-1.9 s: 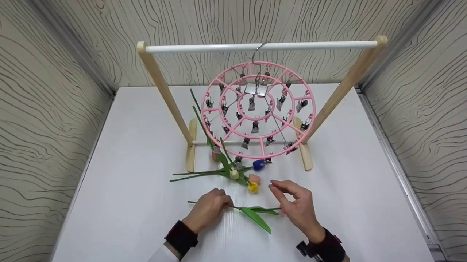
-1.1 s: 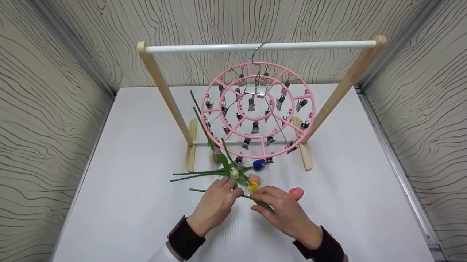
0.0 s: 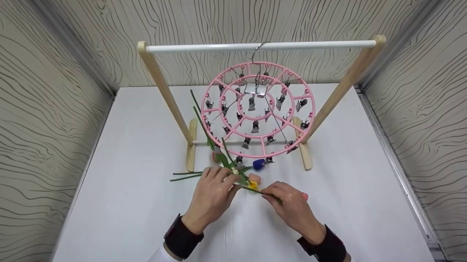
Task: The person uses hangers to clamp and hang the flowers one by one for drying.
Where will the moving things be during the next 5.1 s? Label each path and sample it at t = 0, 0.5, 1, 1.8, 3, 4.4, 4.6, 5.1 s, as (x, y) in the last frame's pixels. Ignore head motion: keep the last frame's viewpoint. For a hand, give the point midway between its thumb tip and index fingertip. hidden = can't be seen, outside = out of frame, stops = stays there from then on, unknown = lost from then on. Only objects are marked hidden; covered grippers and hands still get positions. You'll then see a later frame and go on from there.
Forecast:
pink tulip: (260, 192) (267, 188) (264, 187) (262, 186) (262, 184) (268, 179) stops
left hand: (247, 189) (247, 181) (261, 179) (260, 175) (263, 174) (269, 173) (268, 173) (259, 173)
right hand: (267, 202) (274, 196) (267, 190) (280, 174) (272, 172) stops

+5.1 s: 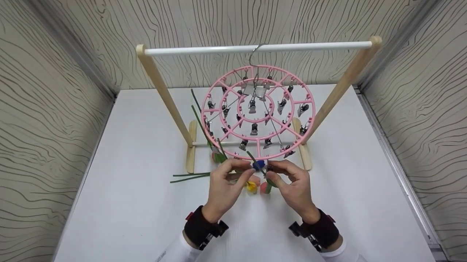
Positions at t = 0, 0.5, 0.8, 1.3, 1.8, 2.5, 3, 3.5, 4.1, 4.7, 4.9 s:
peach tulip: (209, 175) (209, 175) (209, 175) (218, 175) (217, 179) (216, 189) (212, 194) (201, 186) (189, 193) (220, 206) (235, 203)
left hand: (258, 175) (228, 175) (219, 181) (217, 185) (215, 187) (213, 194) (207, 201) (195, 193) (181, 197) (213, 202) (227, 199)
right hand: (273, 174) (274, 173) (274, 172) (275, 171) (275, 171) (281, 174) (282, 178) (279, 183) (260, 197) (251, 202) (251, 201)

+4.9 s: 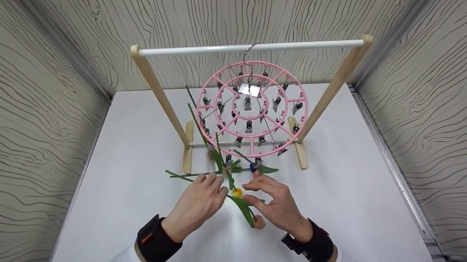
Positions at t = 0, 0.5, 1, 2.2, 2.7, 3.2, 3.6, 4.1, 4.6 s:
peach tulip: (224, 194) (245, 188) (254, 187) (262, 182) stops
left hand: (224, 198) (244, 192) (256, 198) (260, 178) (261, 178) (258, 175) stops
right hand: (247, 199) (250, 198) (257, 193) (267, 190) (290, 168) (283, 156) (281, 160) (279, 164) (276, 168)

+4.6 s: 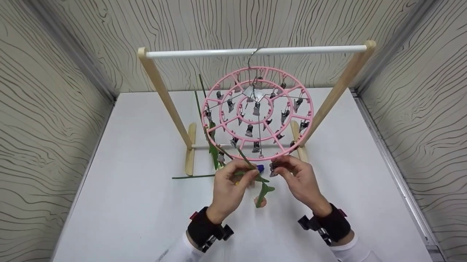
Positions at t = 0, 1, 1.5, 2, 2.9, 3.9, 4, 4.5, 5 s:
peach tulip: (263, 183) (262, 181) (264, 180) (264, 180) (266, 177) (266, 176) stops
blue tulip: (214, 175) (214, 175) (214, 175) (214, 175) (214, 175) (218, 175) (218, 175) (216, 175) (204, 178)
left hand: (263, 176) (264, 177) (267, 177) (265, 175) (236, 175) (215, 182) (215, 181) (212, 181) (199, 185)

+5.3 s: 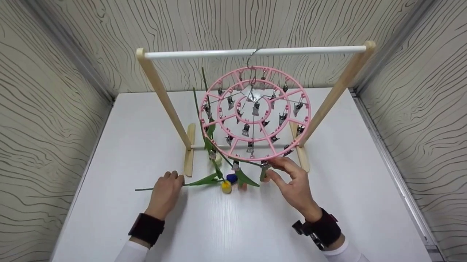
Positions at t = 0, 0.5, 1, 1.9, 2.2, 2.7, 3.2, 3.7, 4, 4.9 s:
blue tulip: (190, 184) (170, 191) (155, 188) (184, 193) (205, 190) (233, 188) (252, 190) (260, 186) (266, 183) (261, 185)
left hand: (185, 190) (163, 198) (147, 199) (176, 197) (199, 192) (228, 188) (247, 191) (255, 190) (264, 197) (265, 181)
right hand: (272, 171) (276, 174) (275, 176) (272, 183) (266, 186) (252, 193) (253, 196) (260, 194) (266, 191) (266, 192)

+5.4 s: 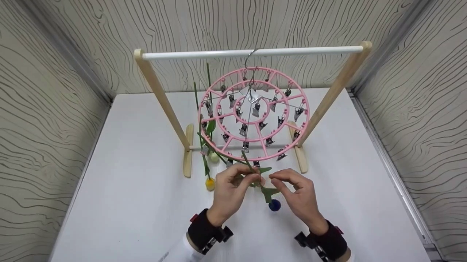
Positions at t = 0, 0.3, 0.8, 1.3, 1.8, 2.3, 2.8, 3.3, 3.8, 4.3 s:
blue tulip: (263, 188) (262, 187) (261, 186) (261, 185) (260, 183) (260, 182) (261, 180) (265, 179) stops
right hand: (276, 184) (291, 167) (286, 158) (283, 163) (281, 168) (276, 174) stops

